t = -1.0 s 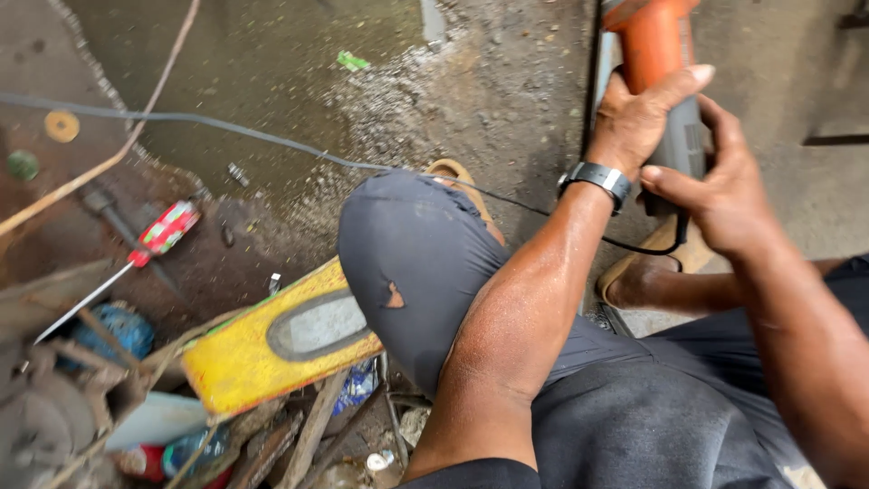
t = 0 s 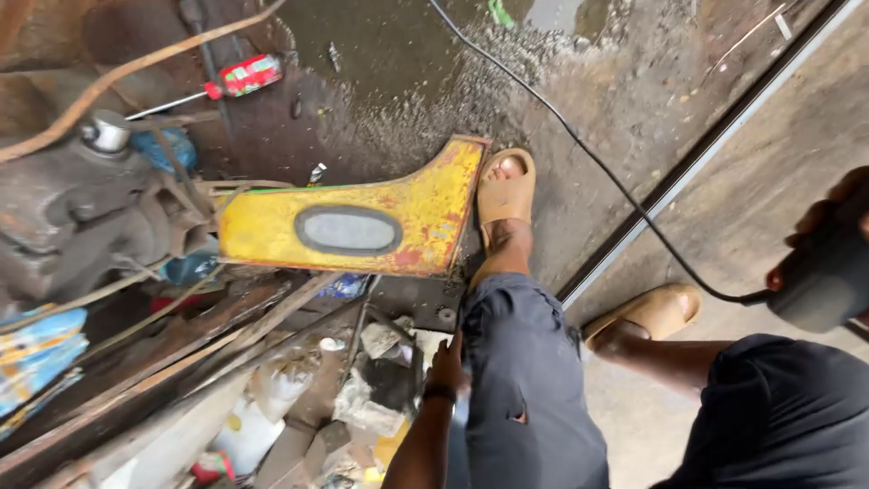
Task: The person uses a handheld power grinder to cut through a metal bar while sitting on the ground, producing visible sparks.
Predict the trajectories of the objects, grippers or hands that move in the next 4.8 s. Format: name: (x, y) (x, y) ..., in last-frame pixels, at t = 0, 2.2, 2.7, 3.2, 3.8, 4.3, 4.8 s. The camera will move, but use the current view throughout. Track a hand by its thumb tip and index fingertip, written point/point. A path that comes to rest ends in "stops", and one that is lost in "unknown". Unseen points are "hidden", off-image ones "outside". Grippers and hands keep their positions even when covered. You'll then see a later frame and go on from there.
orange angle grinder: (831, 272) hidden outside outside (862, 180) outside outside
black molded pan with white specks: hidden (443, 166) (451, 164) (505, 260) (451, 200) (382, 120) (377, 38)
left hand: (463, 375)/(458, 335) (466, 108)/(477, 60) (482, 132)/(472, 89) (405, 129)/(398, 130) (344, 126)/(363, 112) (420, 89)/(405, 36) outside

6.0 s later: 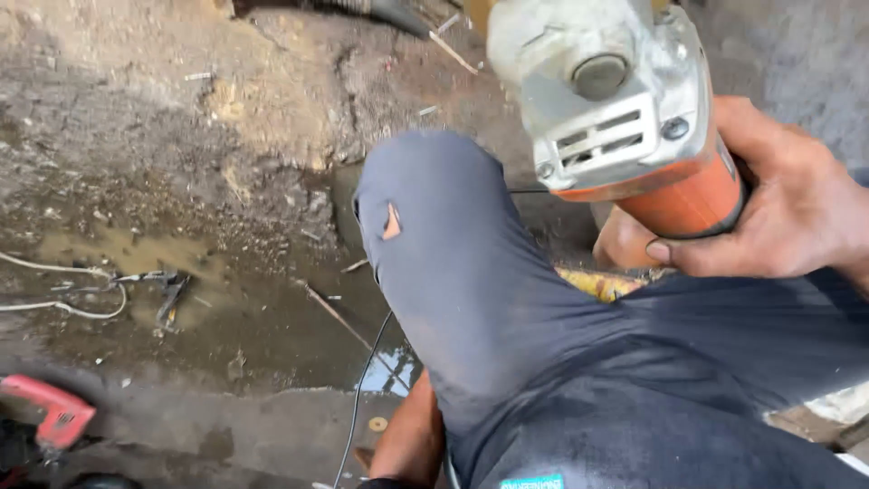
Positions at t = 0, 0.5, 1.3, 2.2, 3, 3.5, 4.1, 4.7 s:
orange angle grinder: (638, 149) (672, 216) (649, 156) (648, 144) (648, 146) (639, 141) (635, 139) (643, 138)
left hand: (434, 314)/(438, 315) (439, 430)/(454, 400) (684, 173)/(661, 163) (681, 162)/(647, 141) (682, 161)/(650, 140) (673, 159)/(644, 137) (669, 158)/(640, 138) (678, 160)/(646, 137)
right hand: (672, 267)/(665, 144) (720, 284)/(699, 187) (665, 234)/(681, 133) (663, 220)/(678, 119) (662, 222)/(682, 119) (656, 215)/(672, 115) (652, 212)/(671, 111) (655, 211)/(679, 114)

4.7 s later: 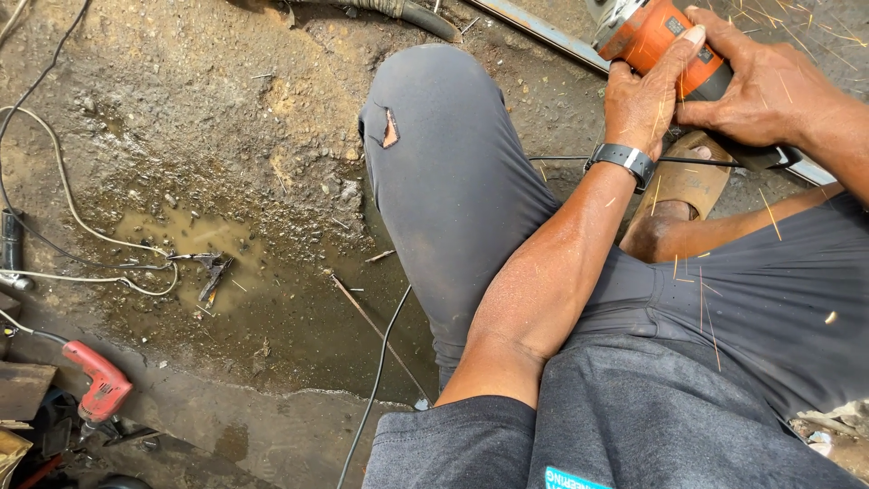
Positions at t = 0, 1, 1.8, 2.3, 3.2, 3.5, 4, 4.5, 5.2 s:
left hand: (694, 39)/(666, 46) (702, 40)/(675, 49) (697, 41)/(672, 45) (701, 42)/(676, 52) (693, 41)/(672, 51) (699, 40)/(681, 56) stops
right hand: (678, 116)/(696, 8) (681, 115)/(697, 6) (678, 116)/(694, 6) (682, 112)/(692, 13) (675, 110)/(688, 31) (680, 108)/(696, 46) (675, 110)/(688, 31) (678, 109)/(699, 44) (676, 110)/(705, 49)

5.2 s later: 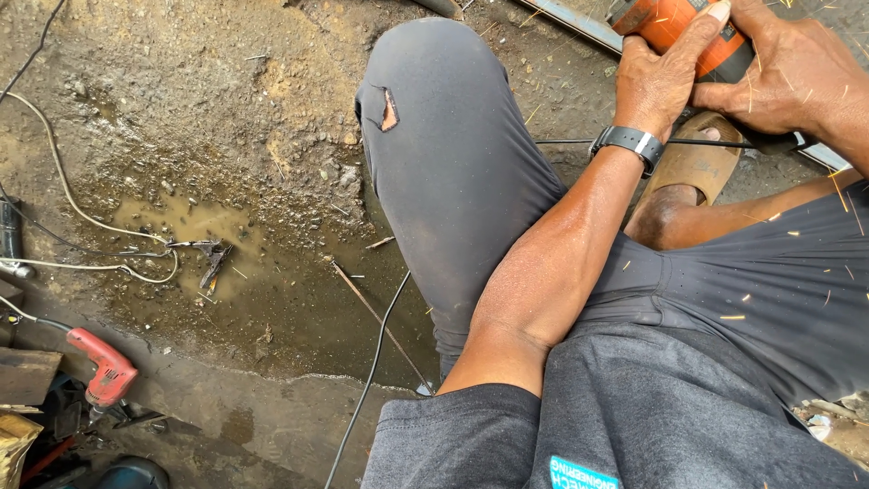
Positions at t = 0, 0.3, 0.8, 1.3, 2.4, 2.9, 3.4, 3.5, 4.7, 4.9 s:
left hand: (715, 15)/(692, 36) (714, 14)/(688, 31) (713, 24)/(680, 44) (705, 17)/(678, 36) (710, 19)/(686, 28) (702, 21)/(674, 32) (701, 20)/(673, 32) (700, 20)/(674, 32) (699, 27)/(673, 36) (699, 23)/(677, 40)
right hand: (687, 89)/(719, 23) (687, 92)/(721, 33) (688, 98)/(716, 30) (682, 89)/(711, 19) (686, 89)/(720, 36) (683, 88)/(707, 23) (680, 88)/(704, 14) (678, 90)/(702, 16) (685, 89)/(711, 35) (688, 88)/(710, 35)

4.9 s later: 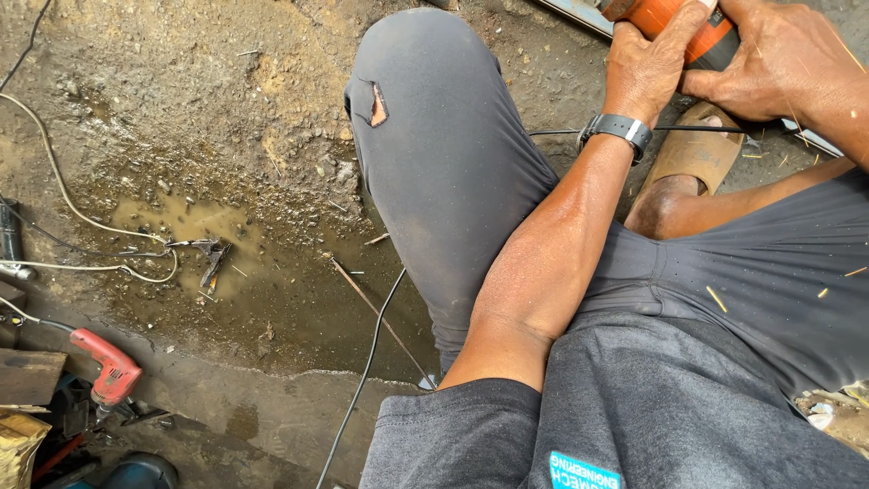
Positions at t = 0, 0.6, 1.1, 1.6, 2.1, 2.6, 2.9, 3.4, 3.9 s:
right hand: (689, 76)/(712, 21) (685, 77)/(711, 19) (687, 76)/(712, 18) (693, 76)/(709, 10) (688, 77)/(709, 7) (685, 75)/(705, 7) (686, 77)/(707, 1) (693, 75)/(712, 11) (687, 78)/(713, 7)

